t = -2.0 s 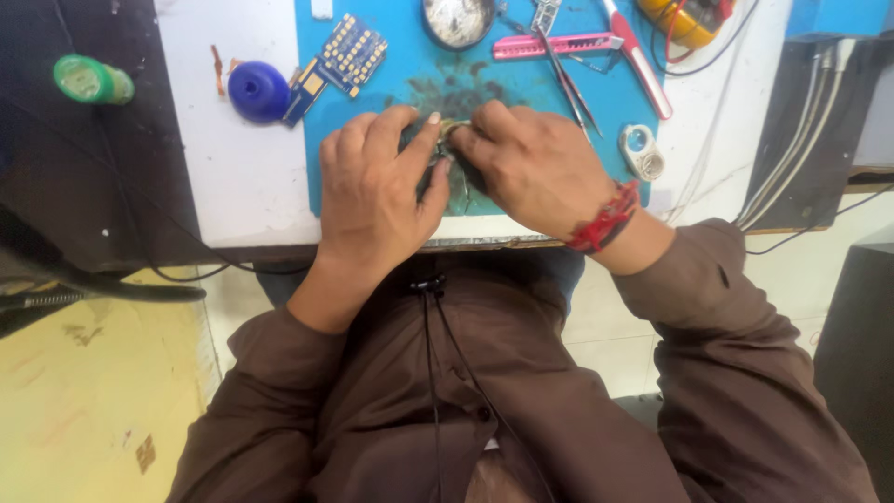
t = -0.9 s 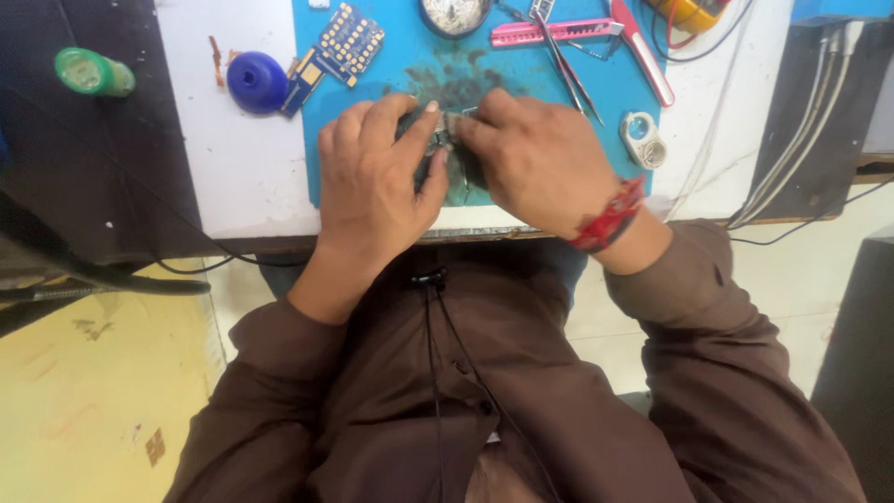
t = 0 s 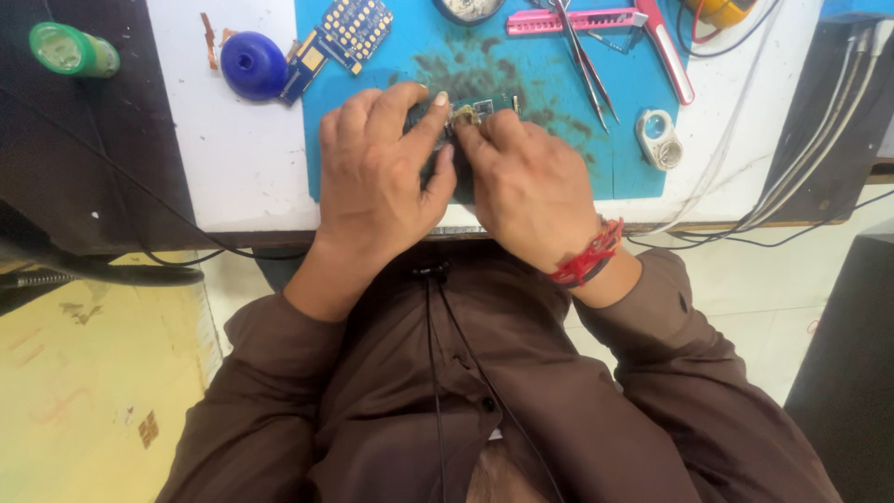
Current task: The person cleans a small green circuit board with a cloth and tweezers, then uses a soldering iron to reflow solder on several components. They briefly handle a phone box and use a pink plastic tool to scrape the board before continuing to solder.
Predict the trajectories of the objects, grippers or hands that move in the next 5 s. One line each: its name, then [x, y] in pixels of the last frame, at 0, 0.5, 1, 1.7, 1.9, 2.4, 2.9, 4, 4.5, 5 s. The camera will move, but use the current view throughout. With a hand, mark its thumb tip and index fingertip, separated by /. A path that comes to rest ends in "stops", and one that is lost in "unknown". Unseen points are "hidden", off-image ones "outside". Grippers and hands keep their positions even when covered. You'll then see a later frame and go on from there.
stained yellowish cloth: [464, 115] [463, 136] [514, 131] [462, 133] [461, 142] [503, 150] [442, 202] [419, 217] [414, 226] [444, 209]
red and silver tweezers: [584, 67] [584, 67] [584, 67] [584, 67] [584, 67] [584, 67] [584, 67] [553, 173] [531, 180] [554, 189]
left hand: [448, 153]/[443, 100] [440, 154]/[440, 101] [441, 152]/[438, 99] [438, 154]/[439, 99] [441, 153]/[439, 100] [440, 148]/[436, 83] [426, 179]/[432, 176] [395, 170]/[427, 180] [384, 174]/[421, 189] [403, 182]/[399, 132]
right hand: [483, 169]/[459, 122] [479, 197]/[473, 167] [515, 162]/[506, 140] [465, 183]/[452, 139] [464, 188]/[452, 151] [498, 181]/[497, 161] [472, 238]/[468, 223] [543, 184]/[537, 169] [541, 177]/[516, 163] [548, 188]/[534, 177]

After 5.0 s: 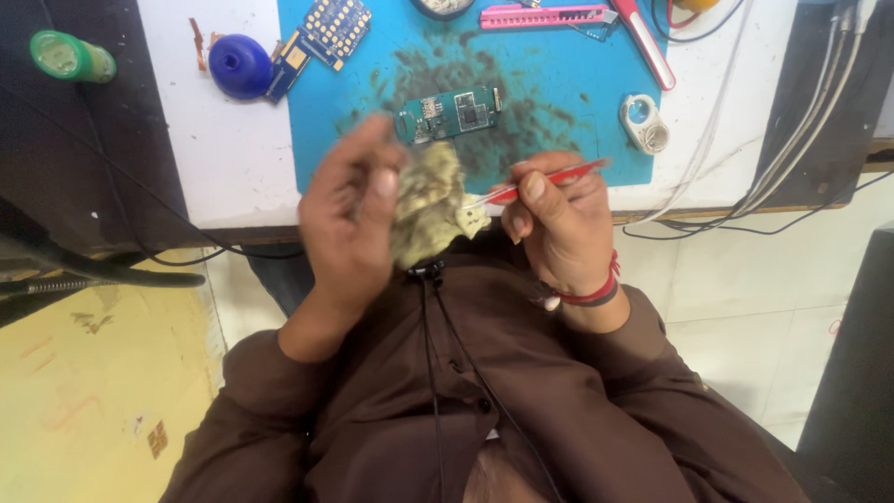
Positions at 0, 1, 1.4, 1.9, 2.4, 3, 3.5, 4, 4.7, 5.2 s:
stained yellowish cloth: [432, 204] [469, 220] [462, 212] [455, 212] [435, 267] [470, 232] [531, 222] [484, 170] [482, 178] [498, 169]
red and silver tweezers: [541, 182] [514, 206] [469, 235] [473, 249] [450, 279] [468, 296] [562, 225] [516, 161] [508, 165] [521, 160]
left hand: [387, 176]/[384, 128] [450, 223]/[438, 225] [454, 232]/[437, 226] [442, 225]/[436, 227] [453, 229]/[463, 239] [472, 283]/[464, 245] [477, 310]/[481, 269] [419, 149]/[408, 74] [420, 140]/[420, 89] [420, 137]/[416, 92]
right hand: [535, 181]/[522, 171] [542, 201]/[589, 156] [467, 237]/[466, 217] [448, 249]/[460, 236] [479, 238]/[474, 233] [479, 271]/[458, 228] [497, 188]/[510, 163] [459, 140]/[462, 129] [454, 147]/[457, 130] [459, 134]/[461, 124]

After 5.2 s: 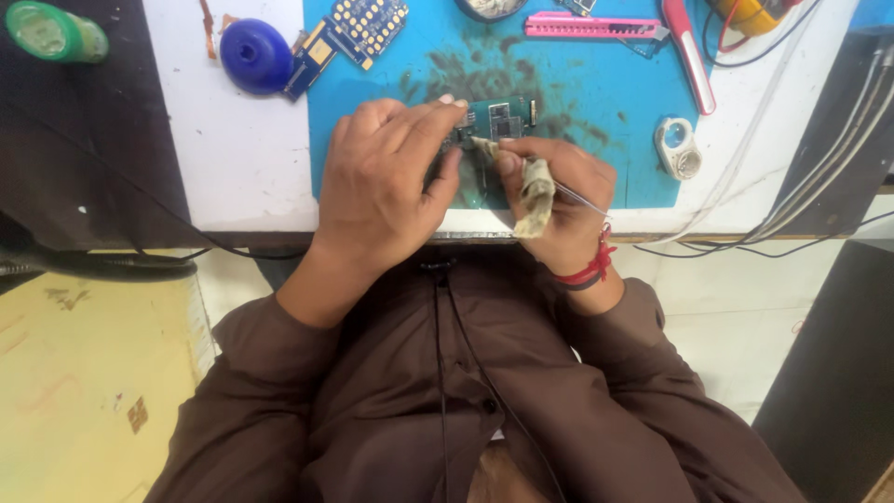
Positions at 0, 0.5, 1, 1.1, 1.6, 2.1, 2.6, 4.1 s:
stained yellowish cloth: [532, 193] [527, 189] [505, 201] [508, 202] [511, 190] stops
red and silver tweezers: [563, 190] [560, 187] [544, 198] [547, 201] [548, 184] stops

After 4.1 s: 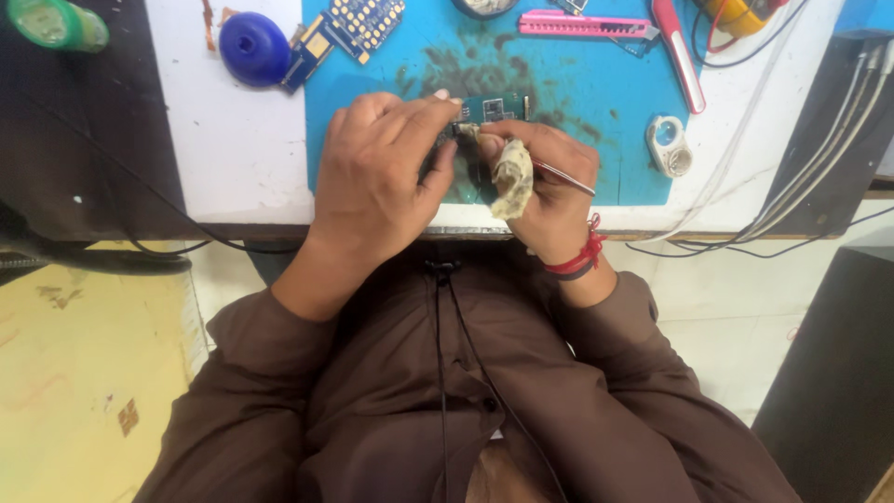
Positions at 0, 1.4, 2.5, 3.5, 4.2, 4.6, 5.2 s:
stained yellowish cloth: [511, 176] [536, 185] [514, 195] [511, 186] [520, 177] [502, 183] [505, 176]
red and silver tweezers: [548, 169] [566, 197] [547, 197] [548, 189] [555, 185] [538, 186] [540, 179]
right hand: [483, 140]/[489, 125] [502, 153]/[513, 140] [490, 163]/[500, 142] [483, 147]/[490, 123] [482, 145]/[490, 127] [476, 152]/[484, 126] [476, 146]/[483, 123]

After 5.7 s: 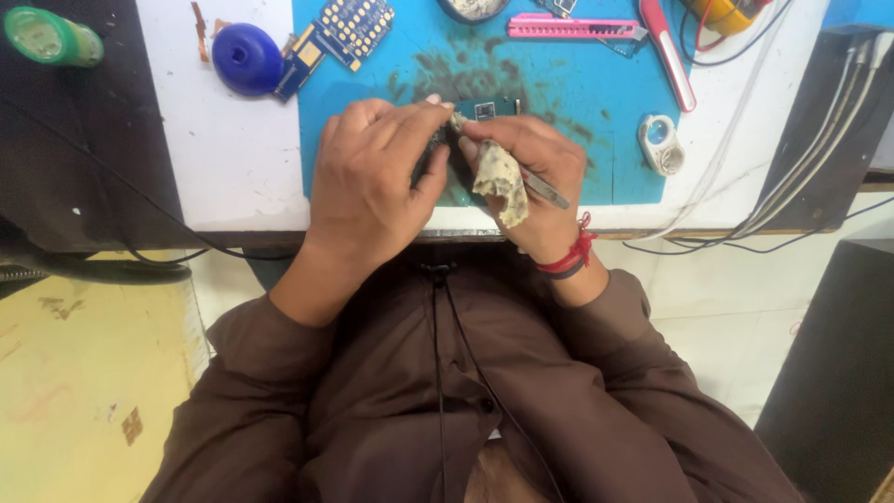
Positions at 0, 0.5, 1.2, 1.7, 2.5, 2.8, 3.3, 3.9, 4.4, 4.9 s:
small green circuit board: [472, 110] [473, 111] [455, 128] [443, 147] [449, 140] [446, 136] [450, 124] [451, 123] [456, 117] [453, 125]
stained yellowish cloth: [499, 179] [496, 178] [499, 174] [517, 210] [498, 185] [492, 179] [477, 190] [464, 202] [461, 194] [462, 205]
red and silver tweezers: [532, 180] [531, 182] [532, 183] [552, 223] [533, 192] [528, 187] [511, 188] [500, 213] [494, 198] [495, 213]
left hand: [444, 152]/[446, 109] [444, 152]/[447, 109] [443, 165]/[443, 105] [423, 131]/[402, 101] [468, 192]/[433, 85] [466, 192]/[434, 86] [457, 189]/[434, 83] [454, 176]/[430, 86] [454, 190]/[430, 88] [436, 177]/[427, 80]
right hand: [468, 150]/[472, 125] [466, 152]/[470, 127] [469, 142]/[479, 118] [482, 174]/[486, 157] [458, 161]/[475, 142] [455, 160]/[470, 140] [451, 176]/[454, 142] [441, 199]/[447, 154] [435, 197]/[446, 149] [438, 201]/[445, 158]

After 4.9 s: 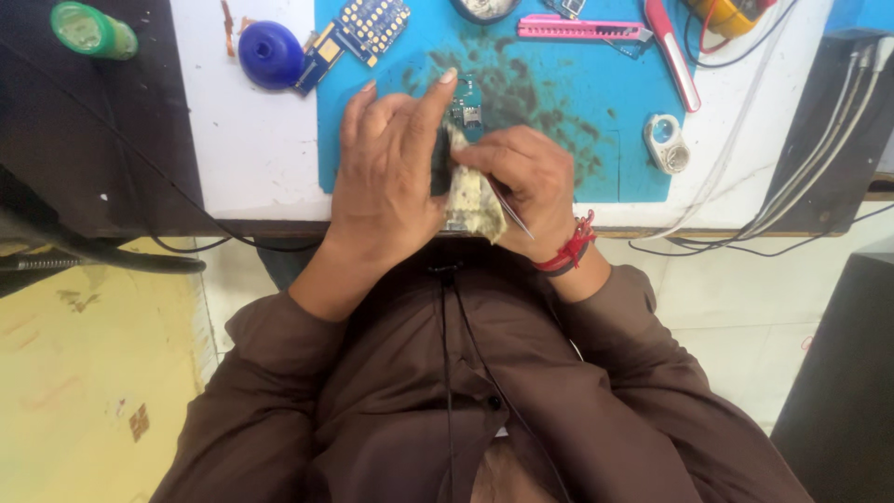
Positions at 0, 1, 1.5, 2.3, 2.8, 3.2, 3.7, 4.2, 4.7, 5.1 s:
small green circuit board: [465, 117] [466, 132] [460, 144] [462, 131] [468, 109] stops
stained yellowish cloth: [472, 197] [542, 173] [623, 135] [636, 106] [553, 158] [513, 190] [512, 192] [517, 189] stops
red and silver tweezers: [506, 205] [573, 203] [625, 175] [644, 134] [553, 172] [517, 197] [524, 214] [532, 219] stops
left hand: [447, 170]/[442, 71] [489, 192]/[445, 73] [443, 177]/[480, 110] [448, 154]/[442, 105] [452, 158]/[443, 113] [445, 151]/[444, 119] stops
right hand: [449, 192]/[457, 149] [499, 156]/[506, 136] [589, 124]/[588, 96] [626, 100]/[590, 81] [512, 155]/[527, 133] [482, 172]/[497, 162] [480, 170]/[498, 168] [481, 161]/[500, 164] stops

